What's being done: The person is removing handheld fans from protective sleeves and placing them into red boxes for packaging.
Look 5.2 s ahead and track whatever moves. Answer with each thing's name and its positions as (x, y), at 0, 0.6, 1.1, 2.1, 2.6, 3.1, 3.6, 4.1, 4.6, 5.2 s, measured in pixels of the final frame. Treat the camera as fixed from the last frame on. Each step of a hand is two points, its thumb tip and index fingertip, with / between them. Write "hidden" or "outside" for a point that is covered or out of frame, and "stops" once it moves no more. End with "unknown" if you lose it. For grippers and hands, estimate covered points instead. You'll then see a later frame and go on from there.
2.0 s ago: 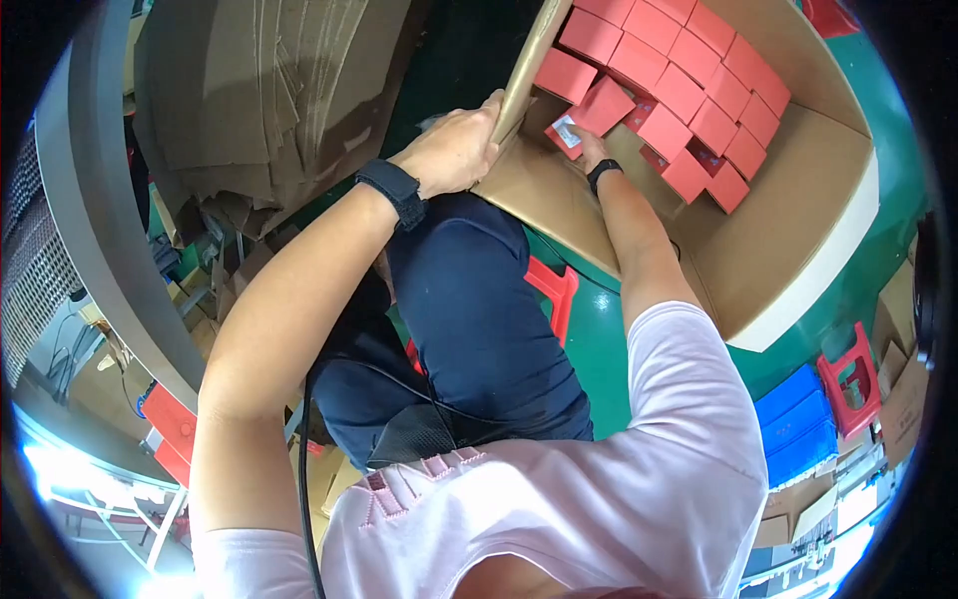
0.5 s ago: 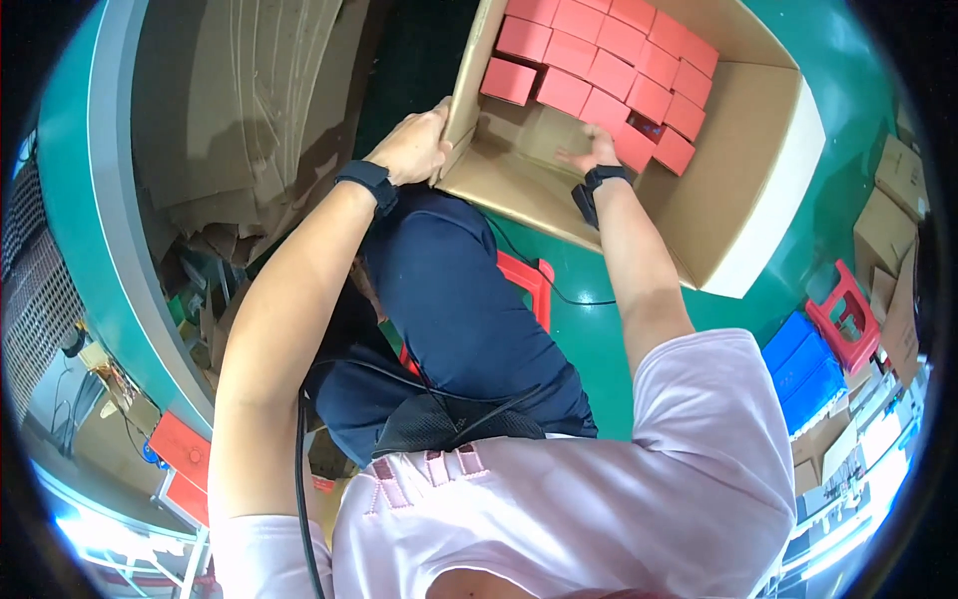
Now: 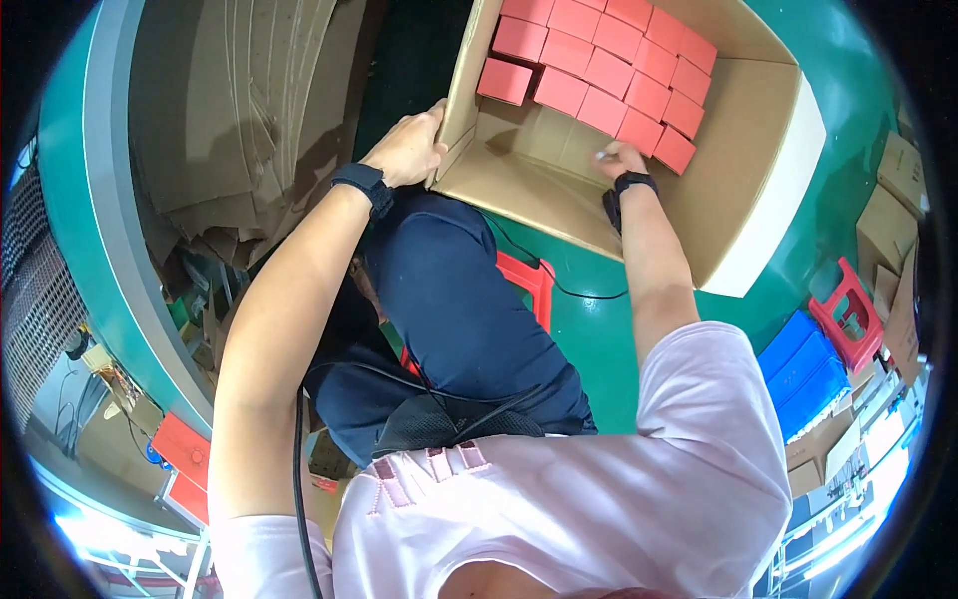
large open cardboard carton: (636, 138) (626, 141) (614, 147) (562, 303) stops
red handheld fan box: hidden hidden (201, 476) (201, 476) (201, 476) (195, 465) (189, 452) (222, 502) (243, 538) (228, 563)
left hand: (432, 146)/(438, 98) (438, 144)/(445, 96) (461, 130)/(423, 64) unknown
right hand: (596, 139)/(588, 137) (488, 115)/(499, 93) (609, 262)/(614, 217) (416, 419)/(213, 282) (260, 519)/(193, 533) (252, 465)/(210, 497) (139, 435)/(184, 369) (217, 497)/(177, 427) (259, 537)/(209, 489) (265, 553)/(246, 558)

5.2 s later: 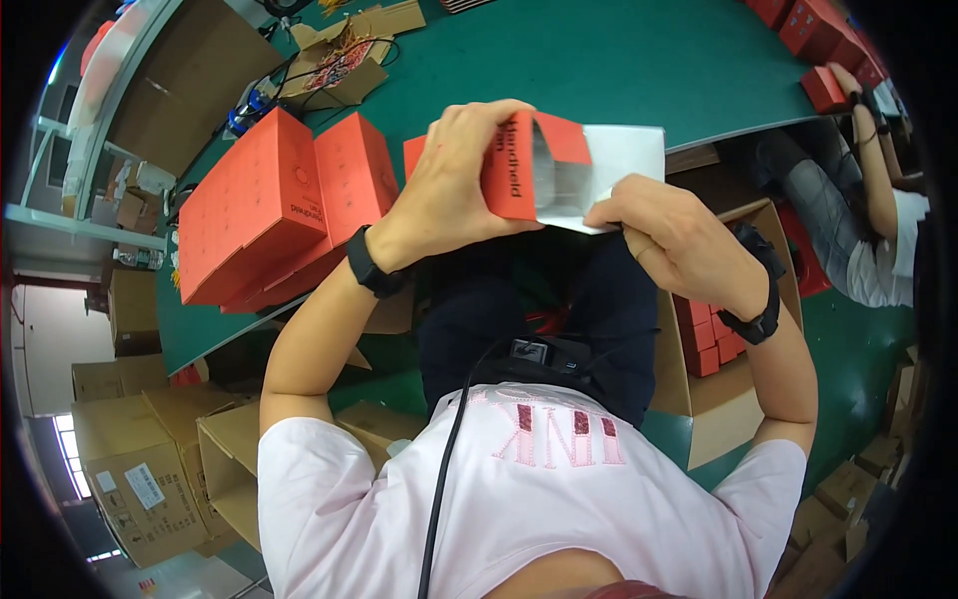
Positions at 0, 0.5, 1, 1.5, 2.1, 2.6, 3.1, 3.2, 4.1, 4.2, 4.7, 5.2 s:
red handheld fan box: (486, 168) (495, 169) (482, 135) (474, 120) (474, 118) (428, 131) stops
clear plastic tray: (557, 183) (610, 169) (583, 123) (571, 106) stops
white protective sleeve: hidden hidden (569, 136) (581, 114) (571, 104) (521, 28) (520, 122) (510, 128) (508, 124) (513, 128) (540, 139) (554, 145)
gray handheld fan: hidden hidden hidden hidden hidden hidden hidden hidden (575, 215) (577, 217) (584, 222) (598, 237)
left hand: (534, 218)/(530, 111) (547, 219)/(569, 123) (532, 177)/(546, 92) (515, 149)/(529, 73) (577, 129)/(555, 75) (562, 37)/outside (429, 53)/(486, 52) (419, 66)/(475, 64) (494, 102)/(527, 92) (495, 100)/(528, 91) (504, 85)/(538, 80) (517, 78)/(545, 73)
right hand: (631, 223)/(589, 199) (590, 182)/(580, 146) (572, 156)/(572, 120) (641, 104)/(637, 99) (578, 73)/(583, 74) outside (587, 185)/(582, 154) (584, 199)/(579, 160) (592, 244)/(571, 233) (596, 253)/(573, 231) (608, 256)/(578, 232) (643, 262)/(585, 228)

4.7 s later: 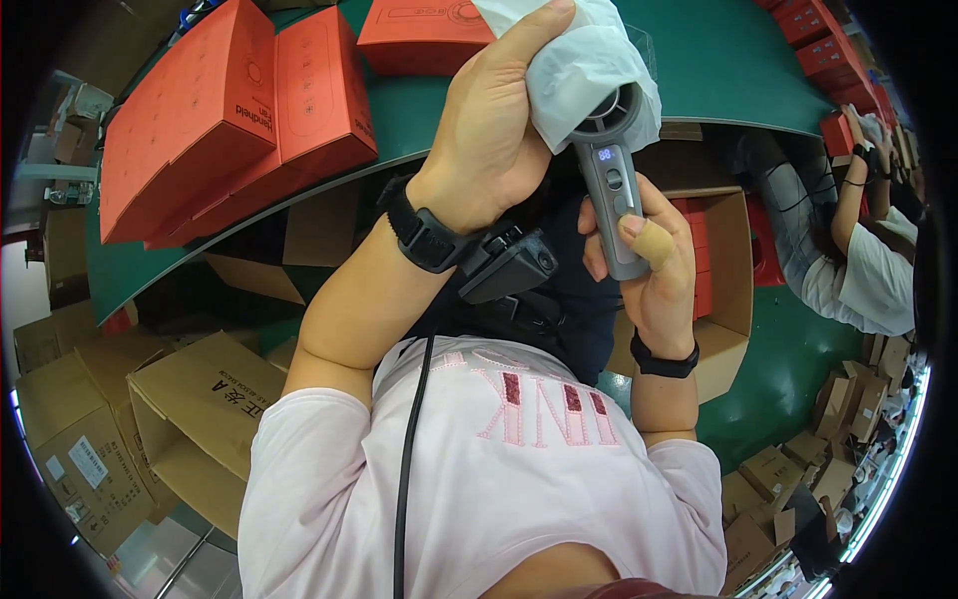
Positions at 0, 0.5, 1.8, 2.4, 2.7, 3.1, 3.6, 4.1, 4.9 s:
red handheld fan box: (431, 34) (431, 34) (431, 34) (431, 34) (431, 34) (431, 34) (461, 29) (456, 35) outside
clear plastic tray: (641, 52) (641, 52) (641, 52) (641, 52) (641, 52) (641, 52) (641, 52) (641, 52) outside
white protective sleeve: (584, 67) (602, 78) (619, 82) (683, 125) (579, 52) (638, 301) (629, 39) (577, 49) outside
gray handheld fan: (611, 172) (626, 193) hidden hidden hidden hidden hidden hidden hidden
left hand: outside/(589, 5) outside/(601, 1) (606, 64)/(617, 63) (619, 186)/(637, 151) (551, 7)/(595, 23) (582, 238)/(629, 222) (523, 83)/outside (528, 88)/outside (670, 65)/outside
right hand: (632, 216)/(587, 180) (668, 230)/(597, 178) (642, 183)/(755, 137) (645, 188)/(610, 172) (722, 169)/(745, 141) (630, 211)/(598, 204) (656, 68)/(619, 9) (559, 0)/outside (747, 30)/outside

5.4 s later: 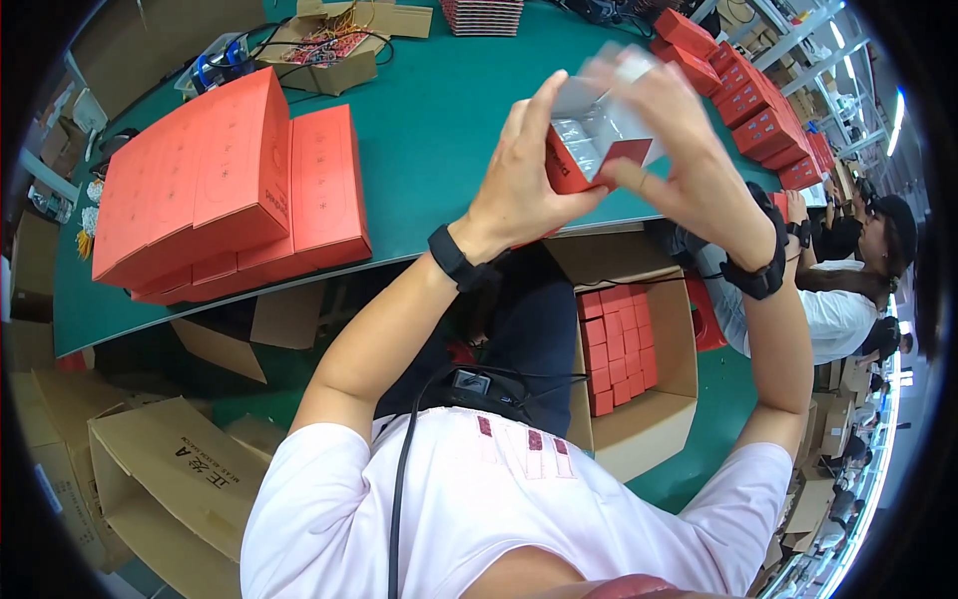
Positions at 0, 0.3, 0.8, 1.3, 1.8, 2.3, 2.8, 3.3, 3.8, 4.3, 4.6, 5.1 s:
red handheld fan box: (581, 153) (570, 154) (556, 154) (483, 21) (471, 49) stops
red handheld fan box: (328, 183) (328, 183) (328, 183) (328, 183) (328, 183) (403, 175) (484, 139) (496, 171) (491, 215) (466, 204) (473, 195) (463, 192)
left hand: (603, 193)/(563, 91) (588, 191)/(556, 111) (590, 194)/(517, 96) (409, 356)/(412, 319) (312, 329)/(294, 288) (396, 300)/(337, 228) (482, 199)/(482, 101) (514, 221)/(562, 158) (520, 257)/(565, 204) (474, 253)/(518, 176) (463, 254)/(505, 161) (472, 257)/(517, 170)
right hand: (617, 168)/(612, 84) (577, 159)/(612, 84) (551, 178)/(555, 119) (499, 12)/outside (370, 189)/(320, 103) (432, 245)/(418, 200) (541, 186)/(521, 197) (572, 227)/(576, 204) (544, 241)/(537, 213) (569, 233)/(564, 195) (549, 268)/(524, 241) (509, 230)/(503, 193)

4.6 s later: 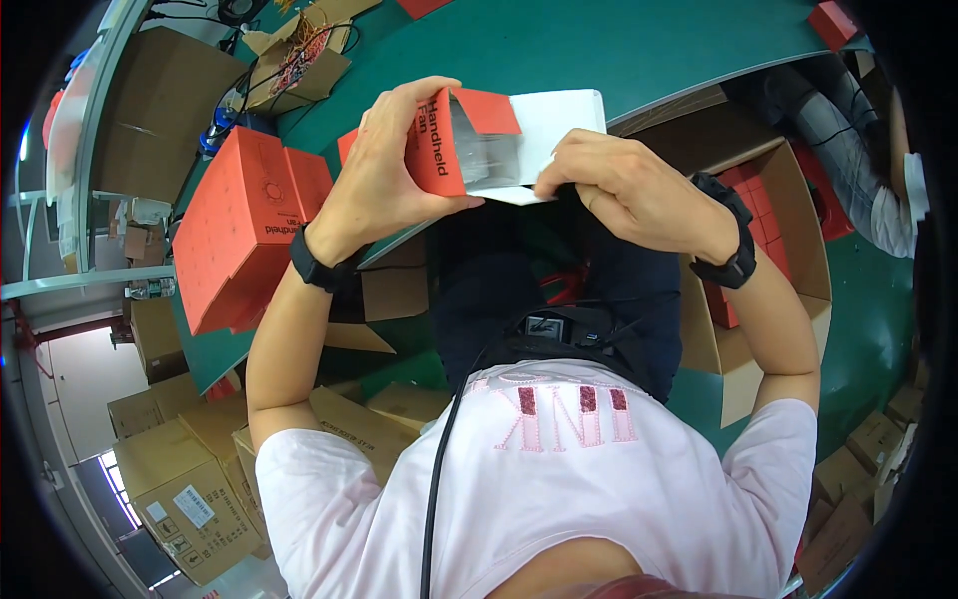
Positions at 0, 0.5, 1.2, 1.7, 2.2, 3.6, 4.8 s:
red handheld fan box: (427, 147) (426, 145) (402, 123) (393, 122) stops
clear plastic tray: (486, 154) (517, 141) (524, 77) (525, 63) stops
white protective sleeve: hidden hidden (520, 70) (491, 49) (448, 0) (451, 96) (520, 92)
left hand: (473, 200)/(462, 89) (491, 198)/(491, 88) (512, 104)/(472, 37) (540, 87)/(469, 11) outside (388, 67)/(439, 46) (528, 94)/(540, 65)
right hand: (579, 183)/(526, 165) (523, 154)/(503, 116) (541, 45)/(531, 29) (467, 16)/(481, 6) (580, 32)/(565, 21) (559, 206)/(528, 157) (599, 172)/(610, 105)

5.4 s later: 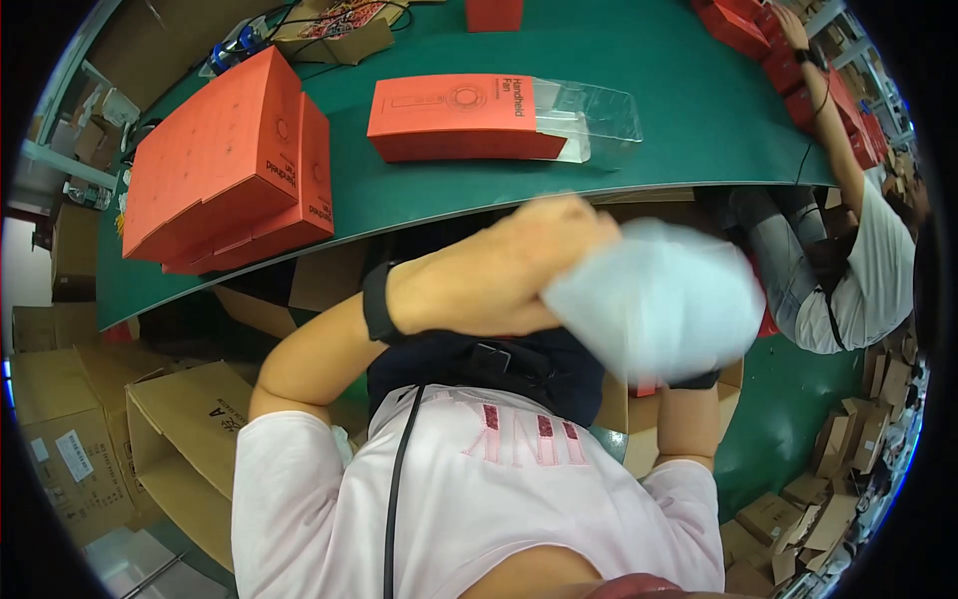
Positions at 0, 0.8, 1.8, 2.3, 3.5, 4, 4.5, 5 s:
red handheld fan box: (457, 117) (455, 108) (481, 105) (521, 67) (520, 83) (579, 48) outside outside
clear plastic tray: (590, 123) (590, 123) (638, 75) (538, 33) hidden hidden hidden hidden
white protective sleeve: (659, 299) (575, 116) (634, 72) (537, 36) hidden hidden hidden hidden
red handheld fan box: (262, 127) (262, 127) (262, 127) (262, 127) (262, 127) (262, 127) (262, 127) (296, 122)
left hand: (585, 296)/(616, 268) (504, 158)/(495, 73) (560, 141)/(520, 49) (592, 114)/(489, 12) (592, 131)/(509, 55) (531, 193)/(450, 84) (445, 283)/(441, 235) (398, 328)/(383, 280)
right hand: (600, 278)/(592, 247) (591, 135)/(562, 99) (724, 76)/(703, 54) (619, 108)/(578, 15) (542, 90)/(523, 49) (585, 26)/outside outside (333, 204)/(232, 182)

